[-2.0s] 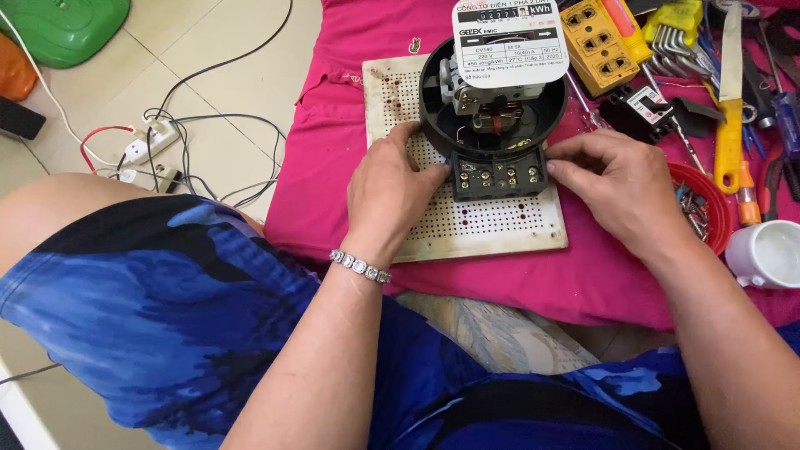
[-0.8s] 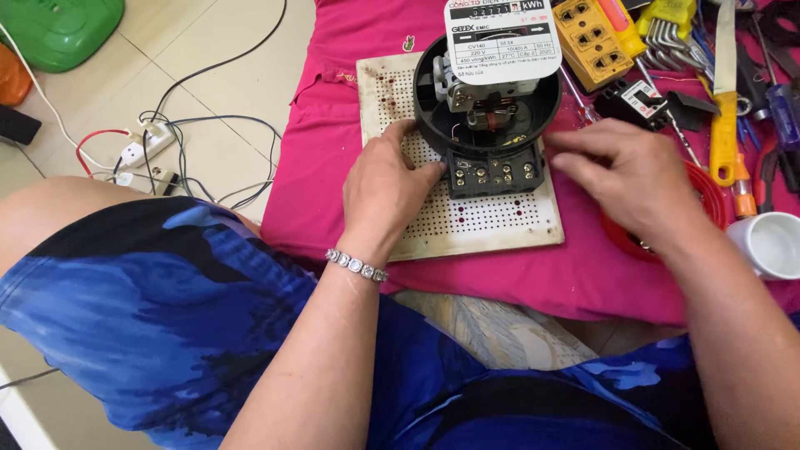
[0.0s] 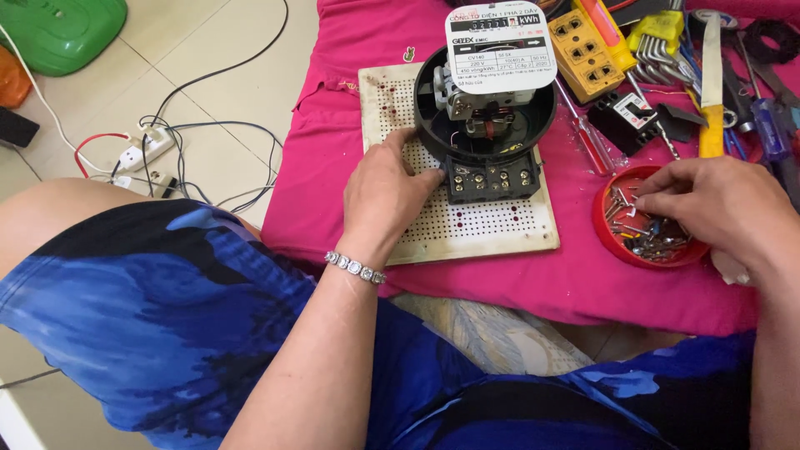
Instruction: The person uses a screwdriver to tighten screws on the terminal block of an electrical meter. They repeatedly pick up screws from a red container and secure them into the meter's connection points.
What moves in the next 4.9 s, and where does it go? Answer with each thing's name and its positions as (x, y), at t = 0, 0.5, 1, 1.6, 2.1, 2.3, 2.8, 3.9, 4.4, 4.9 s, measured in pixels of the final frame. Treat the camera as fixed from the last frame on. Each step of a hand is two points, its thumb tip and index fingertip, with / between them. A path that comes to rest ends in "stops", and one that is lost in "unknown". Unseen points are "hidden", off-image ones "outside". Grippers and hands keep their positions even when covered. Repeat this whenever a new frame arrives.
small metal screw: hidden hidden hidden (562, 154) (468, 155) (422, 150) (436, 168) (413, 124) stops
left hand: (434, 177)/(410, 132) (434, 179)/(408, 134) (435, 178)/(410, 132) (495, 158)/(496, 139) (459, 169)/(465, 150) (426, 162)/(423, 145) (431, 177)/(428, 165) (409, 133)/(398, 127) stops
right hand: (650, 205)/(654, 201) (665, 202)/(661, 194) (661, 195)/(663, 193) (589, 140)/(589, 162) (522, 148)/(503, 164) (525, 161)/(510, 165) (532, 168)/(522, 170) (556, 118)/(554, 139) stops

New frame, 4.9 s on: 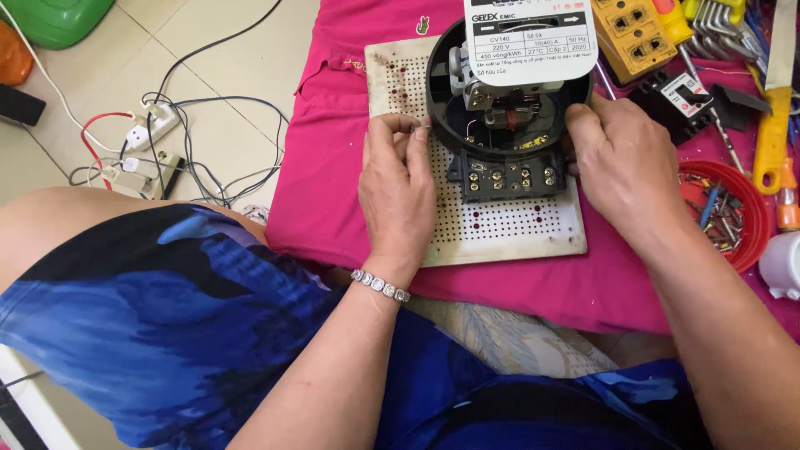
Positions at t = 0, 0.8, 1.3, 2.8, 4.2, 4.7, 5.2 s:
red-handled screwdriver: (611, 95) (611, 95) (611, 95) (611, 95) (609, 110) (617, 63) (733, 101)
left hand: (420, 135)/(410, 129) (418, 159)/(417, 145) (434, 179)/(431, 167) (452, 188)/(453, 171) (449, 180)/(444, 167) (444, 184)/(447, 173) (447, 186)/(443, 176)
right hand: (582, 110)/(581, 136) (577, 118)/(577, 135) (573, 116)/(569, 137) (563, 114)/(564, 142) (620, 144)/(638, 130) (636, 131)/(653, 51) outside

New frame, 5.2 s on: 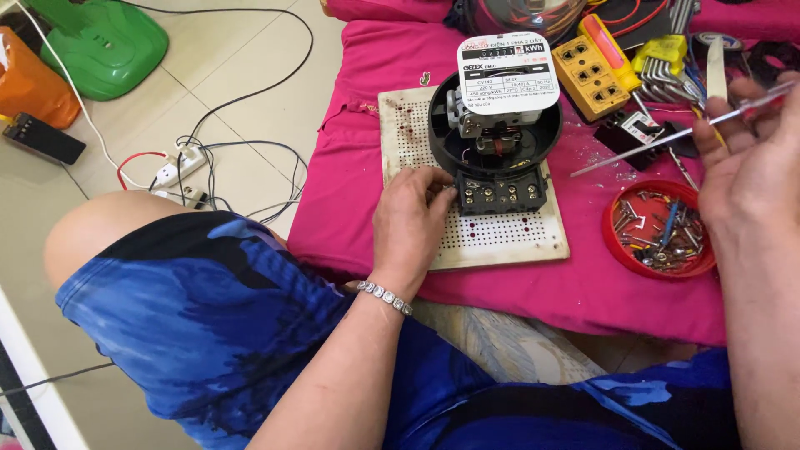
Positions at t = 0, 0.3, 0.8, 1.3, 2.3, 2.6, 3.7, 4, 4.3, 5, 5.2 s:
red-handled screwdriver: (694, 130) (652, 132) (547, 69) (511, 66) (455, 91) (453, 105) (454, 107) (455, 107) (458, 104) (465, 99) (454, 107)
right hand: outside/(785, 77) (729, 75)/(703, 70) (547, 54)/(558, 11) (500, 68)/(513, 18) (448, 102)/(458, 54) (440, 106)/(453, 71) (446, 138)/(446, 135) (443, 151)/(444, 144) (449, 153)/(446, 147) (450, 157)/(452, 149) (445, 165)/(445, 160)

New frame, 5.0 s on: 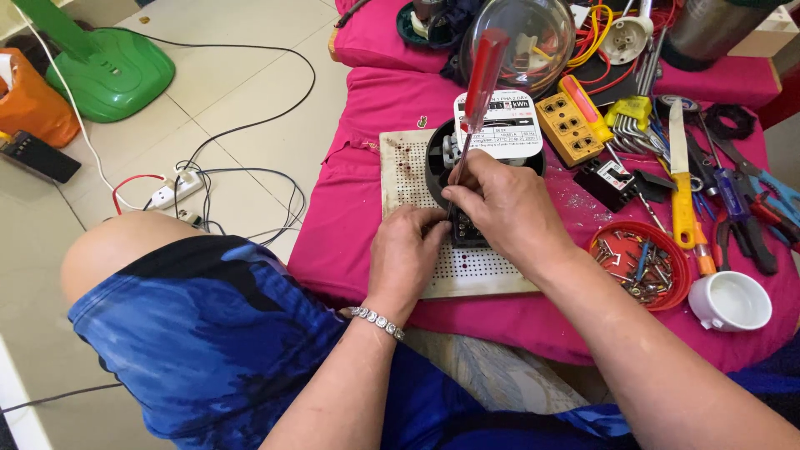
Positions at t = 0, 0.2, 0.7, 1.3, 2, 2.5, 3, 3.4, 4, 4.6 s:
red-handled screwdriver: (469, 140) (459, 146) (459, 150) (448, 152) (457, 146) (470, 143) (557, 111) (658, 122) (645, 138) (642, 140)
left hand: (444, 228)/(446, 220) (443, 227)/(444, 219) (440, 226)/(444, 218) (442, 224)/(444, 219) (442, 226)/(443, 220) (441, 225)/(444, 219) (441, 223)/(443, 219) (423, 216)/(427, 195) (444, 222)/(441, 221) (448, 216)/(442, 208)
right hand: (453, 190)/(455, 183) (448, 196)/(448, 193) (443, 201)/(445, 184) (447, 204)/(445, 201) (448, 196)/(444, 190) (449, 191)/(452, 190) (501, 176)/(502, 171) (584, 174)/(583, 165) (578, 190)/(574, 181) (571, 191)/(569, 182)

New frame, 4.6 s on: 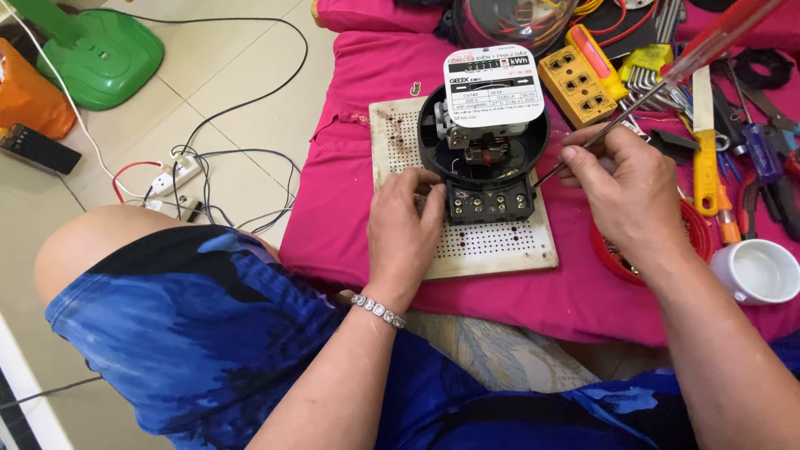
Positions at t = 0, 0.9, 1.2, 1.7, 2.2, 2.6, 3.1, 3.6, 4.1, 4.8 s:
red-handled screwdriver: (652, 91) (652, 90) (665, 83) (637, 93) (619, 102) (610, 107) (596, 106) (611, 100) (597, 92) (584, 96)
left hand: (439, 193)/(432, 185) (535, 191)/(525, 181) (528, 191)/(520, 180) (527, 194)/(520, 181) (531, 191)/(523, 174) (528, 179)/(522, 175) (524, 180)/(517, 179) (511, 184)/(515, 157) (528, 172)/(536, 164) (536, 174)/(525, 175)
right hand: (573, 156)/(571, 146) (574, 156)/(572, 148) (579, 150)/(576, 142) (565, 158)/(563, 150) (551, 163)/(555, 155) (565, 164)/(556, 144) (550, 160)/(557, 154) (558, 157)/(553, 150) (551, 152)/(560, 151) (542, 158)/(552, 153)

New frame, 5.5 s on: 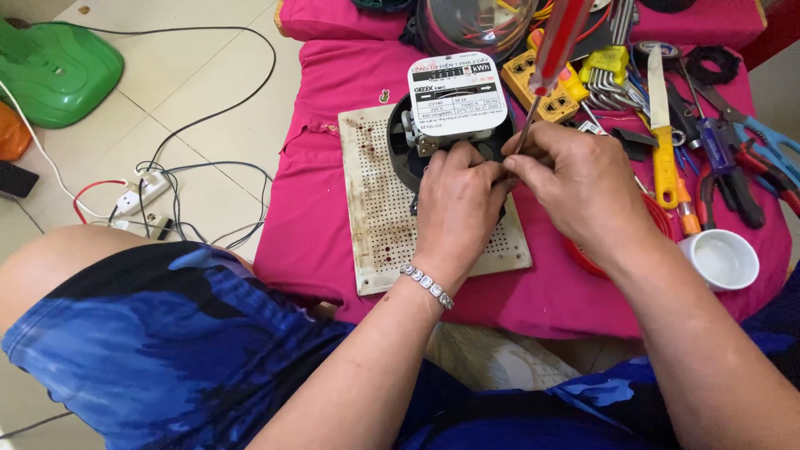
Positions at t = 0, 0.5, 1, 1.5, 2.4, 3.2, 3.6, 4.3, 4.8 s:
red-handled screwdriver: (535, 103) (526, 112) (524, 104) (523, 120) (545, 118) (550, 109) (545, 112) (533, 124) (534, 117)
right hand: (517, 164)/(513, 153) (516, 169)/(512, 156) (517, 167)/(512, 153) (512, 171)/(510, 162) (510, 169)/(521, 157) (508, 163)/(528, 164) (515, 164)/(517, 157) stops

